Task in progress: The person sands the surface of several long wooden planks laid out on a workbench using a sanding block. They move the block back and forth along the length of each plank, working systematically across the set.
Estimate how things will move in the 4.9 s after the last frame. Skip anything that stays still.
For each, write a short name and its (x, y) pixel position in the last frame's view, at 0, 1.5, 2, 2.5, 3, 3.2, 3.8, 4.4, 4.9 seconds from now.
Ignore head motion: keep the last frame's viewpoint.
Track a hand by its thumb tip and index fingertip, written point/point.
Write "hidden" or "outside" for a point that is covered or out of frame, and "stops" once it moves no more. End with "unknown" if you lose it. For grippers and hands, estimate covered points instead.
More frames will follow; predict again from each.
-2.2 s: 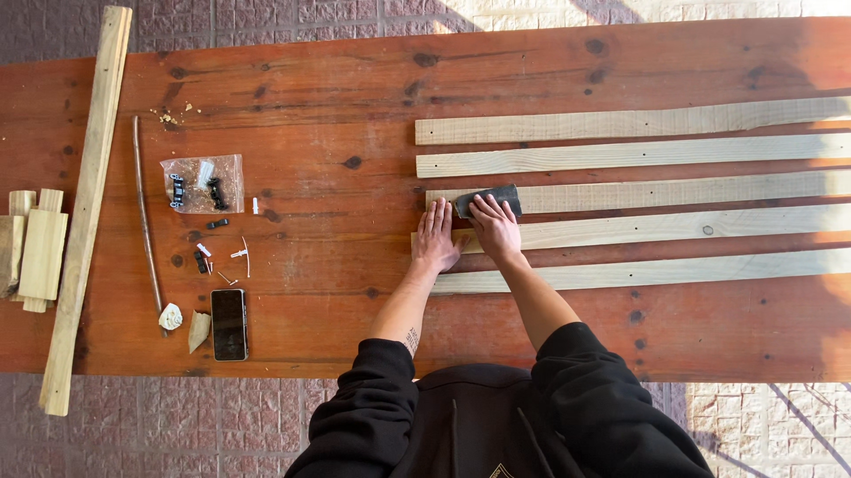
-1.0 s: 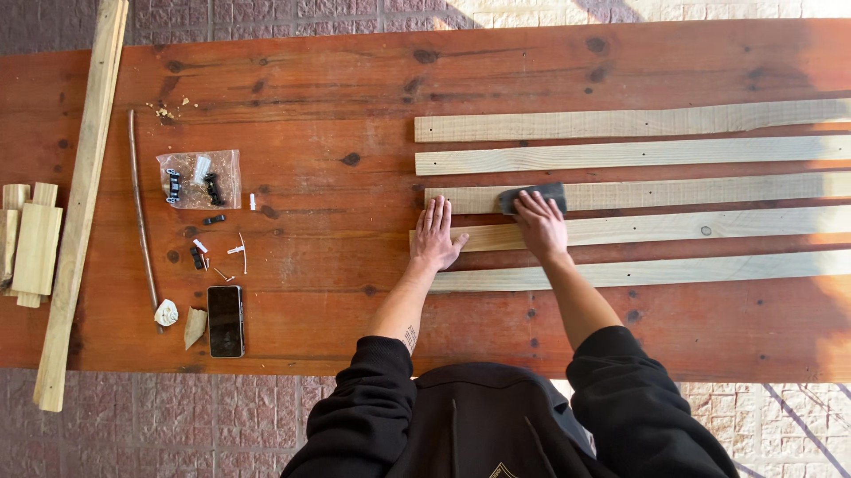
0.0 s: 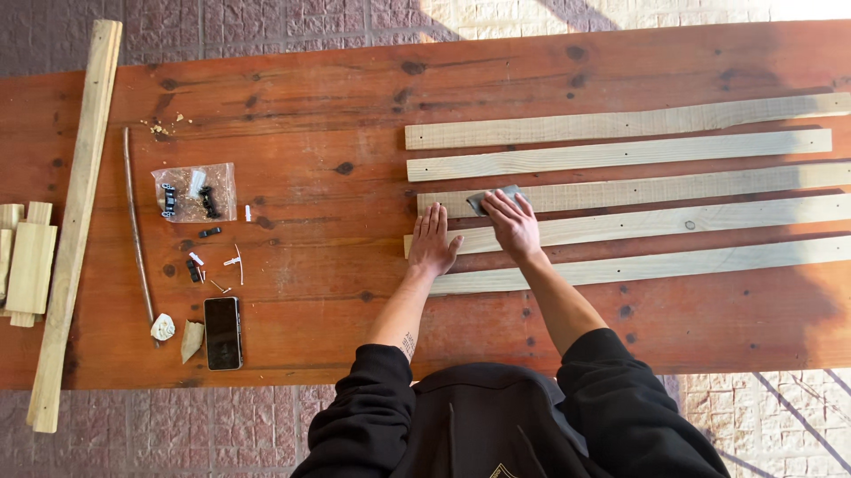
dark gray folded sandpaper block: (497, 200) (597, 200) (591, 200) (572, 199) (616, 195) (616, 198) (603, 196) (569, 199) (637, 193)
left hand: (463, 238)/(443, 209) (554, 234)/(532, 201) stops
right hand: (488, 212)/(481, 201) (577, 214)/(577, 200) (574, 217)/(572, 203) (553, 216)/(554, 200) (596, 209)/(598, 195) (595, 211)/(597, 196) (588, 213)/(586, 198) (553, 215)/(552, 203) (618, 205)/(622, 189)

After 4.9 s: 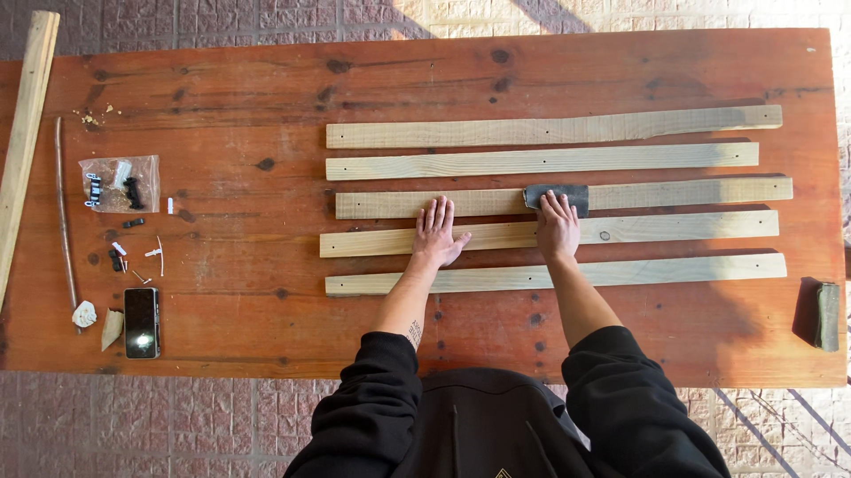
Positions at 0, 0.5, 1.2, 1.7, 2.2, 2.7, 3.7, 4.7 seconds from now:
dark gray folded sandpaper block: (556, 199) (487, 202) (494, 202) (541, 200) (480, 204) (546, 199) (532, 200) (498, 204)
right hand: (537, 211)/(542, 195) (474, 219)/(471, 205) (478, 217)/(478, 203) (524, 214)/(527, 200) (465, 220)/(465, 207) (529, 212)/(532, 197) (516, 215)/(517, 201) (485, 221)/(483, 206)

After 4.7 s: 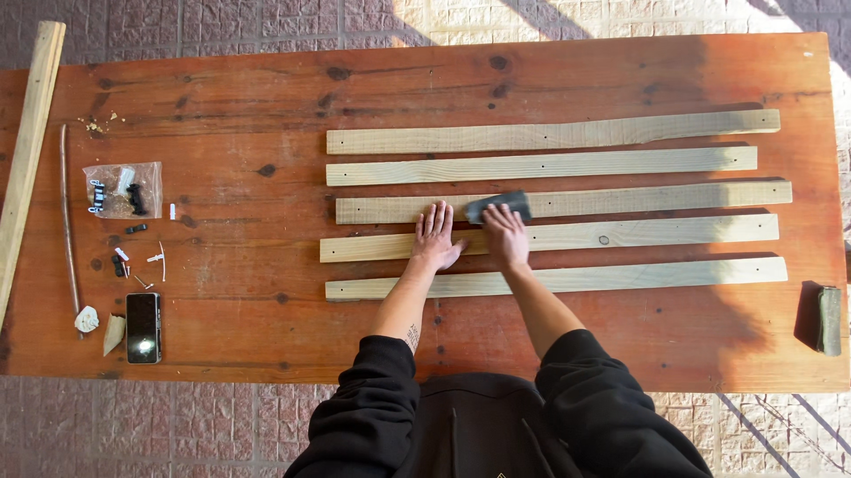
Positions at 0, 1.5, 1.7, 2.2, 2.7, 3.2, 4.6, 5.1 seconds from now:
dark gray folded sandpaper block: (497, 208) (650, 205) (649, 199) (597, 203) (585, 203) (596, 204) (608, 202) (568, 204)
left hand: (466, 243)/(450, 208) (558, 236)/(531, 205) (555, 237)/(528, 205) (550, 235)/(523, 205) stops
right hand: (484, 225)/(482, 211) (637, 214)/(637, 201) (635, 210)/(634, 195) (577, 218)/(579, 203) (569, 220)/(570, 206) (581, 216)/(582, 203) (593, 217)/(594, 203) (554, 220)/(553, 206)

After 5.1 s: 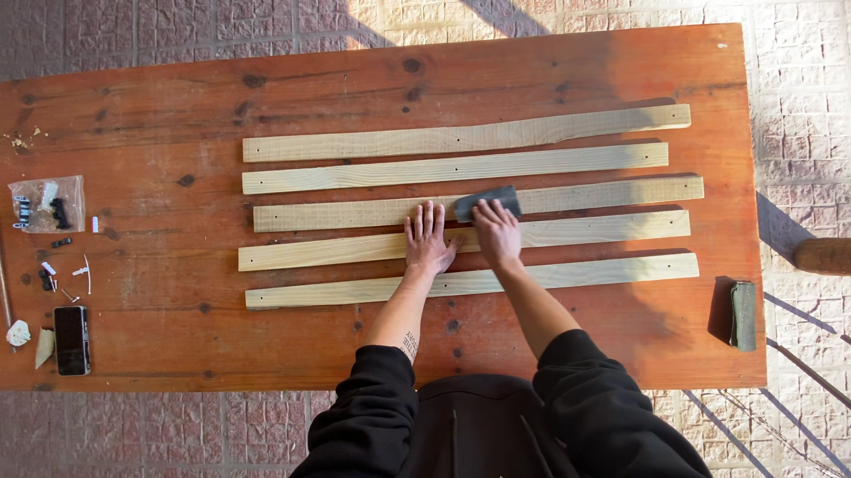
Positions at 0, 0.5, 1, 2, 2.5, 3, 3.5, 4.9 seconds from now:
dark gray folded sandpaper block: (487, 204) (548, 199) (484, 207) (488, 207) (516, 202) (508, 204) (498, 207) (628, 198)
left hand: (462, 236)/(441, 207) (463, 235)/(441, 207) (461, 237)/(442, 208) (462, 237)/(443, 208) (463, 237)/(442, 208) (463, 237)/(442, 207) (463, 237)/(442, 207) (551, 235)/(525, 198)
right hand: (475, 221)/(473, 207) (534, 213)/(536, 199) (471, 224)/(471, 210) (476, 223)/(474, 210) (502, 217)/(502, 202) (496, 219)/(494, 207) (485, 222)/(484, 211) (620, 205)/(613, 196)

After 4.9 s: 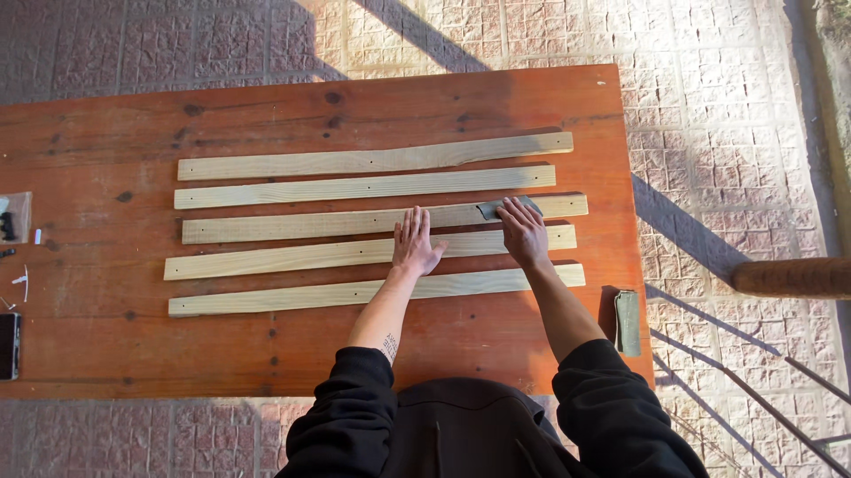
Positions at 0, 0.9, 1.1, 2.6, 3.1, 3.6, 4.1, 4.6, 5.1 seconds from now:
dark gray folded sandpaper block: (509, 210) (502, 208) (479, 209) (526, 206) (462, 211) (519, 208) (479, 209) (492, 208) (509, 207)
right hand: (503, 217)/(496, 209) (477, 229)/(490, 207) (454, 234)/(464, 209) (501, 220)/(511, 203) (435, 230)/(445, 212) (492, 222)/(503, 205) (457, 229)/(462, 210) (465, 228)/(475, 208) (484, 224)/(492, 206)

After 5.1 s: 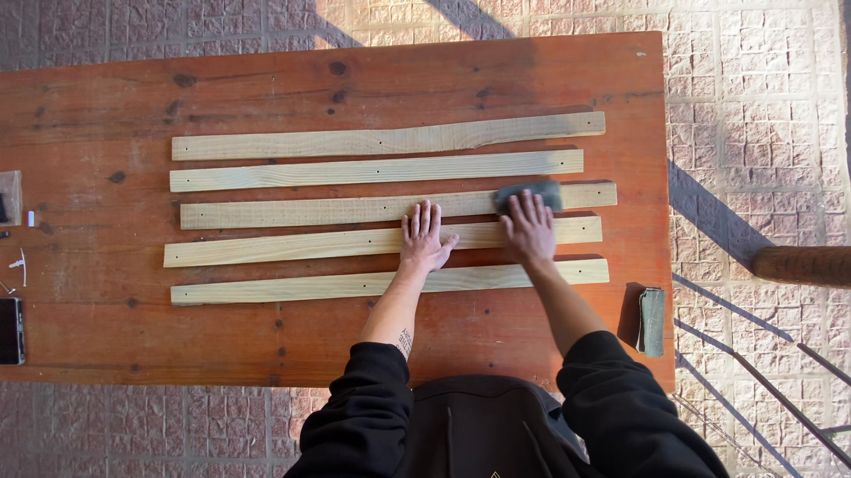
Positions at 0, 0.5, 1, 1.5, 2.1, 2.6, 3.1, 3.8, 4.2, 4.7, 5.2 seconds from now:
dark gray folded sandpaper block: (528, 198) (474, 202) (538, 197) (479, 201) (496, 200) (513, 196) (514, 196) (512, 196) (511, 201) (539, 191) (547, 196)
left hand: (457, 238)/(437, 207) (452, 242)/(437, 207) (458, 237)/(437, 207) (454, 242)/(439, 206) (456, 239)/(437, 207) (457, 237)/(437, 207) (456, 235)/(436, 207) (474, 236)/(452, 210) (506, 231)/(482, 204) (509, 231)/(486, 204) (511, 227)/(487, 200)
right hand: (501, 217)/(510, 196) (447, 226)/(456, 204) (511, 212)/(521, 193) (454, 224)/(462, 201) (467, 220)/(476, 199) (488, 214)/(497, 193) (489, 219)/(498, 196) (520, 196)/(542, 170) (526, 199)/(534, 188) (559, 207)/(551, 195) (568, 209)/(553, 196)

